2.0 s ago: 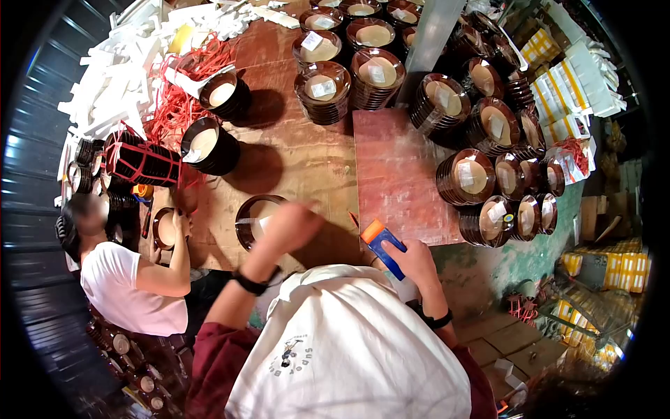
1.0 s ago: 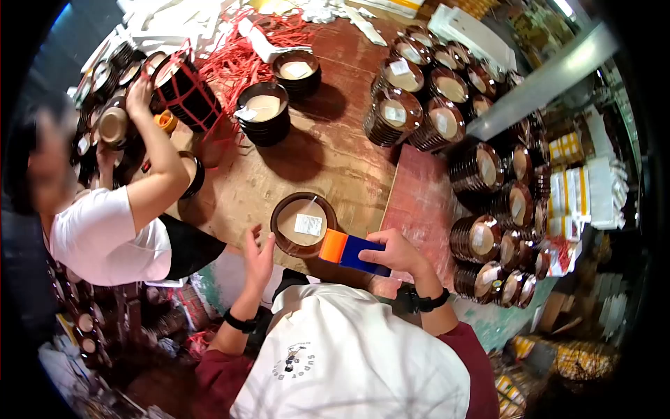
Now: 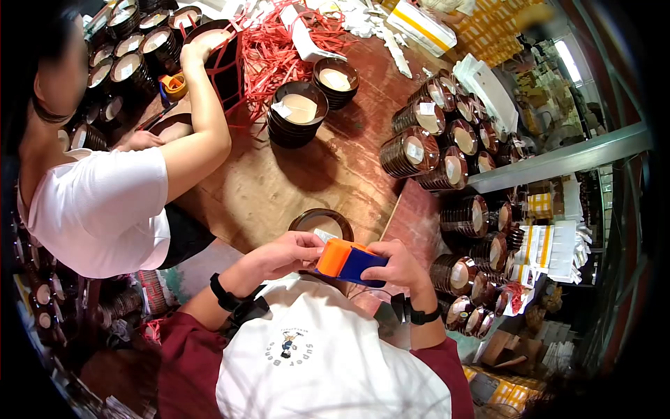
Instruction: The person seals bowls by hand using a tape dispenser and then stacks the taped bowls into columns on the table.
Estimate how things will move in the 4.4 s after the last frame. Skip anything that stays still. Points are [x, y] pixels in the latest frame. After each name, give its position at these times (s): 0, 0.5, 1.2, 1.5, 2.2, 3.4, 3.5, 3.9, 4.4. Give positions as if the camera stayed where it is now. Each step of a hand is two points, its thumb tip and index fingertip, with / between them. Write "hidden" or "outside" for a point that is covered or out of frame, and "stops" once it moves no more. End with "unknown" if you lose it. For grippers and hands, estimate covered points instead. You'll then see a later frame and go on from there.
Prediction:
blue and orange tape dispenser: [351, 263] [391, 258] [363, 234] [362, 237] [398, 255] [379, 275] [377, 275] [376, 264] [379, 251]
stack of brown bowls: [321, 229] [321, 229] [321, 229] [321, 229] [317, 240] [338, 243] [333, 243] [357, 219] [363, 200]
left hand: [322, 249]/[325, 252] [250, 196]/[250, 201] [289, 222]/[287, 229] [289, 224]/[289, 228] [305, 234]/[299, 211] [326, 266]/[339, 235] [333, 283]/[343, 250] [354, 245]/[371, 218] [384, 191]/[367, 174]
right hand: [361, 275]/[367, 263] [395, 258]/[404, 264] [348, 219]/[390, 235] [346, 221]/[385, 241] [396, 238]/[413, 260] [384, 278]/[383, 281] [382, 278]/[379, 281] [388, 255]/[375, 261] [395, 240]/[379, 240]

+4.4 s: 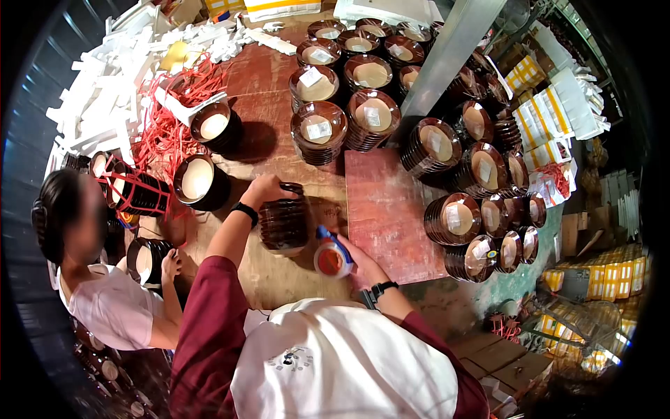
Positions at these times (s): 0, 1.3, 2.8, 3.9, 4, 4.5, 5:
blue and orange tape dispenser: [332, 255] [347, 281] [347, 284] [333, 293] [337, 289] [325, 298] [300, 287]
stack of brown bowls: [284, 219] [282, 231] [296, 240] [295, 234] [294, 234] [292, 236] [288, 237]
left hand: [296, 199]/[277, 191] [312, 243]/[307, 211] [300, 216]/[273, 199] [333, 249]/[322, 229] [333, 251]/[323, 230] [322, 259]/[327, 247] [276, 242]/[261, 223]
right hand: [341, 235]/[328, 243] [353, 260]/[345, 270] [354, 265]/[349, 281] [328, 284]/[335, 289] [335, 282]/[340, 287] [329, 309]/[328, 293] [303, 299]/[303, 290]

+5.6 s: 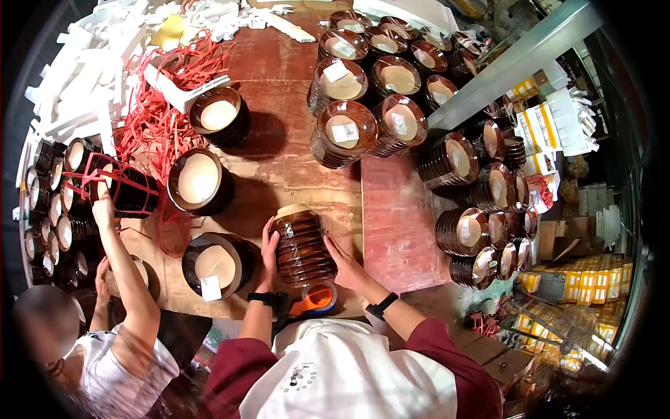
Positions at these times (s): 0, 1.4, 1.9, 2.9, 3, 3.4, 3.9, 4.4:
stack of brown bowls: [303, 246] [314, 250] [337, 247] [410, 176] stops
left hand: [276, 232]/[277, 219] [276, 244]/[290, 240] [294, 232]/[310, 228] [378, 157]/[388, 157] [376, 158]/[386, 159] [364, 220]/[369, 222] [273, 306]/[280, 306] [189, 266]/[200, 255]
right hand: [332, 270]/[327, 236] [337, 227]/[320, 231] [355, 229]/[334, 230] [419, 188]/[410, 179] [424, 186]/[415, 176] [394, 247]/[391, 247] [330, 286]/[329, 286] [243, 236]/[236, 238]

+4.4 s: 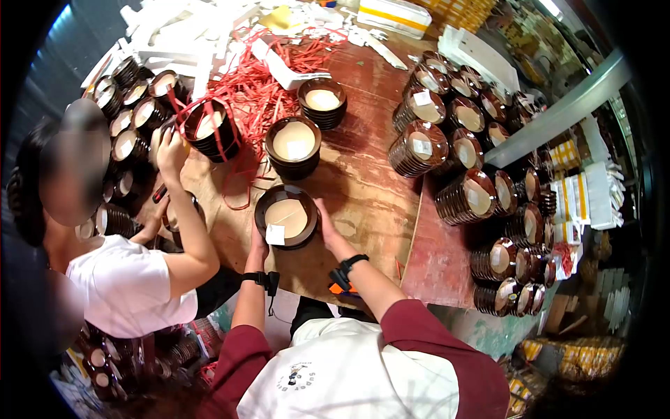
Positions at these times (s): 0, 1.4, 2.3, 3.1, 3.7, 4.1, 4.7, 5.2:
blue and orange tape dispenser: [342, 286] [349, 285] [396, 303] [390, 243] [389, 203] [380, 202] [385, 203] [393, 202]
stack of dark brown bowls: [287, 217] [351, 235] stops
left hand: [254, 214]/[266, 209] [305, 256]/[308, 256] [398, 288]/[403, 287] [337, 222]/[342, 225] [295, 216]/[297, 219] [316, 227]/[318, 232] [316, 227]/[313, 233] [314, 226]/[322, 216]
right hand: [321, 200]/[309, 204] [359, 303]/[367, 284] [415, 329]/[416, 309] [392, 252]/[394, 261] [358, 192]/[393, 209] [347, 195]/[379, 208] [356, 196]/[388, 209] [369, 199]/[396, 212]

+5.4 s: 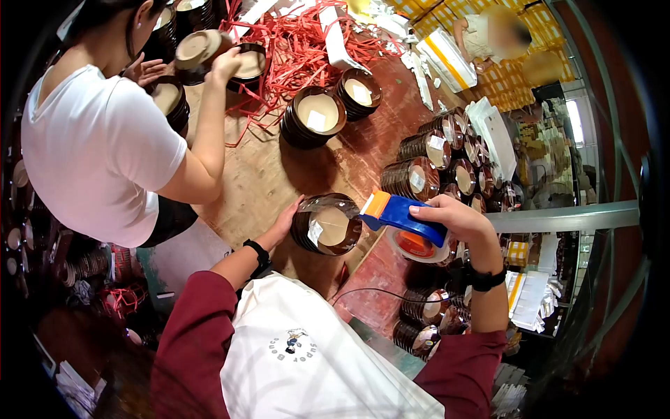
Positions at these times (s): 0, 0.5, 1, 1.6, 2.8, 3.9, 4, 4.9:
blue and orange tape dispenser: [406, 222] [407, 252] [391, 257] [391, 267] [407, 296] [360, 259] [354, 253] [380, 265]
stack of dark brown bowls: [327, 224] [324, 222] [351, 229] stops
left hand: [297, 201]/[305, 196] [288, 205]/[295, 208] [344, 264]/[366, 213] [350, 259]/[375, 224] [352, 259]/[376, 225] [351, 259]/[375, 224] [351, 259]/[375, 225] [354, 259]/[381, 237]
right hand: [411, 210]/[417, 231] [418, 245]/[409, 257] [397, 259]/[392, 262] [395, 271]/[390, 274] [411, 302]/[409, 300] [358, 256]/[363, 258] [355, 253]/[359, 255] [381, 261]/[385, 263]

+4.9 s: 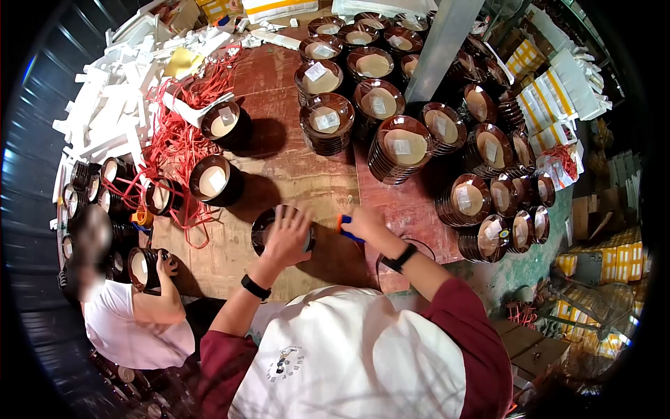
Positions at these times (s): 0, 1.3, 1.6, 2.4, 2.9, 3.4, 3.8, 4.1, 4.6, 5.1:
blue and orange tape dispenser: [351, 227] [395, 275] [384, 266] [299, 276] [281, 269] [321, 259] [256, 271] [230, 277] [196, 281] [203, 265]
left hand: [312, 249]/[314, 213] [269, 213]/[280, 222] [250, 236]/[266, 233] [253, 266]/[269, 266] [262, 254]/[266, 260] [224, 253]/[229, 257] [235, 250]/[238, 253] [240, 261]/[245, 265] [255, 251]/[259, 249] [270, 244]/[267, 241]
right hand: [344, 225]/[356, 220] [398, 273]/[402, 282] [387, 265]/[392, 274] [304, 282]/[315, 276] [280, 269]/[300, 271] [312, 256]/[349, 256] [240, 269]/[283, 267] [212, 280]/[257, 271] [178, 280]/[207, 267] [187, 265]/[209, 253]

